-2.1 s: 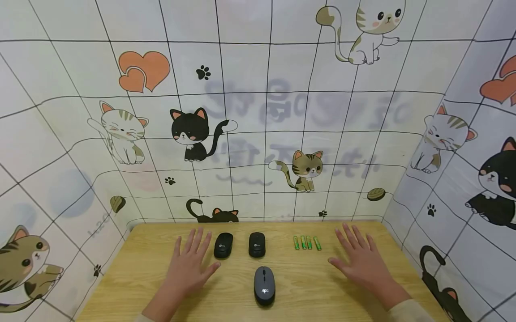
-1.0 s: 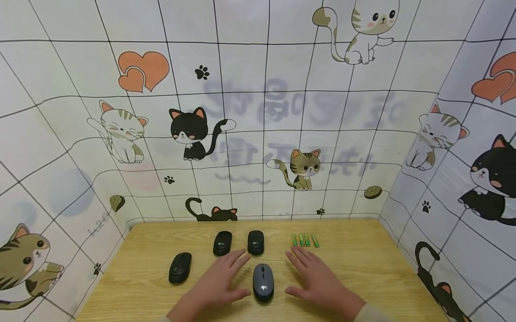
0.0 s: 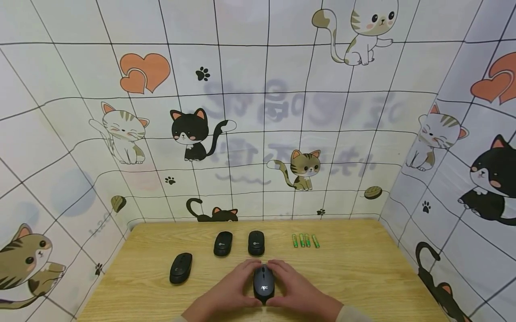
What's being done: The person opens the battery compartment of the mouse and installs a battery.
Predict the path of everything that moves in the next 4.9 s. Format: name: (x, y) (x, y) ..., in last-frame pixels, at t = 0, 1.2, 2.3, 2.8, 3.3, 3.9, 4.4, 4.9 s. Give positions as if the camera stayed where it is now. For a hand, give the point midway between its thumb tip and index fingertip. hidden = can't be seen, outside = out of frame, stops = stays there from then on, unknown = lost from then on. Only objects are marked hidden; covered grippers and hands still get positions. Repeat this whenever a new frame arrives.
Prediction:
left hand: (268, 284) (268, 280) (268, 272) stops
right hand: (267, 282) (265, 280) (268, 273) (270, 269) stops

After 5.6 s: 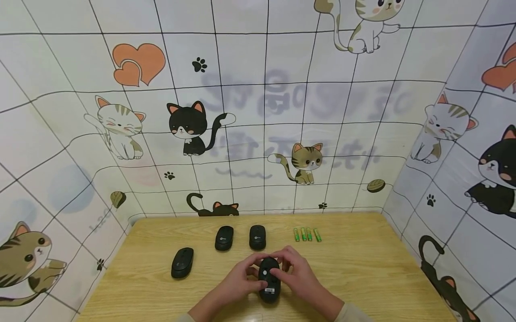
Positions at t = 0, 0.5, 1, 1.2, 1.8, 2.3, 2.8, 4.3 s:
black battery cover: (272, 263) (274, 264) (274, 262) (275, 260) (290, 255) (301, 253) (315, 256) (320, 256)
right hand: (273, 264) (275, 264) (276, 262) (277, 259) (292, 253) (303, 251) (317, 253) (321, 253)

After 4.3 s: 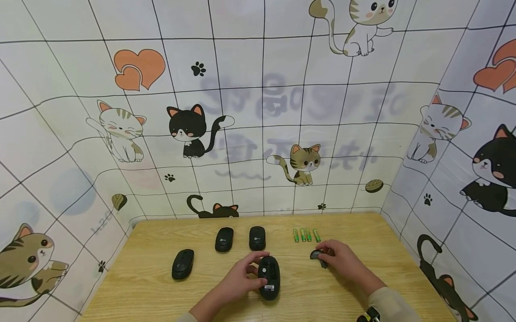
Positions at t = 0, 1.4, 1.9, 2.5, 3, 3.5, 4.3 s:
right hand: (321, 253) (322, 251) (320, 239) (318, 233) (317, 234) (318, 236) (321, 232)

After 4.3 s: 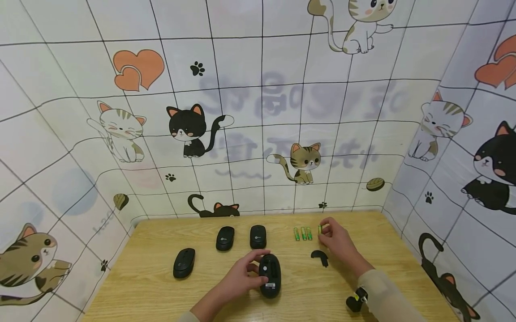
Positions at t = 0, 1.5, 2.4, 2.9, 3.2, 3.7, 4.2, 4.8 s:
green battery: (320, 233) (284, 249) (276, 259) stops
right hand: (322, 231) (287, 245) (279, 254) (277, 258) stops

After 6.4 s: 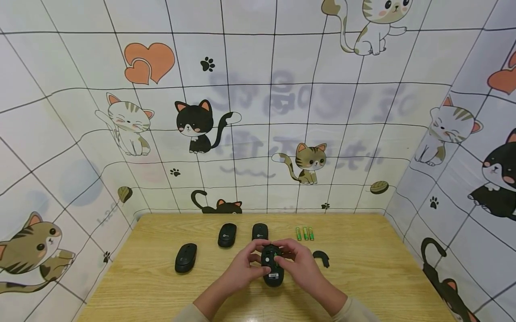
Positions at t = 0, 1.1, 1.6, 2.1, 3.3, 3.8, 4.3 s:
right hand: (275, 251) (277, 252) (278, 251) (278, 252) (279, 258) (282, 263) (285, 265)

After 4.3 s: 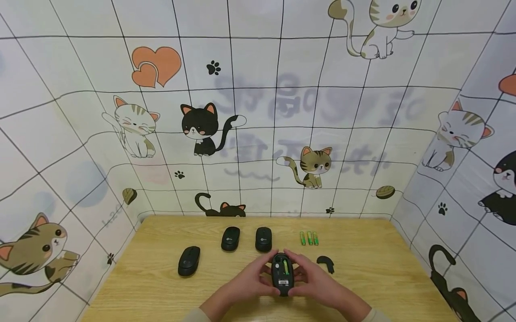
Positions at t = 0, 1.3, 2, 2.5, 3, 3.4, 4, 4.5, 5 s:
gray and black wireless mouse: (282, 274) (300, 274) (306, 271) stops
green battery: (286, 267) (303, 268) (309, 266) (309, 264) (309, 263) (311, 264) (312, 264) (312, 264) hidden
left hand: (282, 270) (299, 272) (306, 269) (306, 268) (304, 268) (304, 268) (305, 267) (294, 260) (273, 248)
right hand: (289, 270) (306, 271) (312, 270) (311, 269) (312, 270) (312, 268) (311, 267) (307, 263) (291, 253)

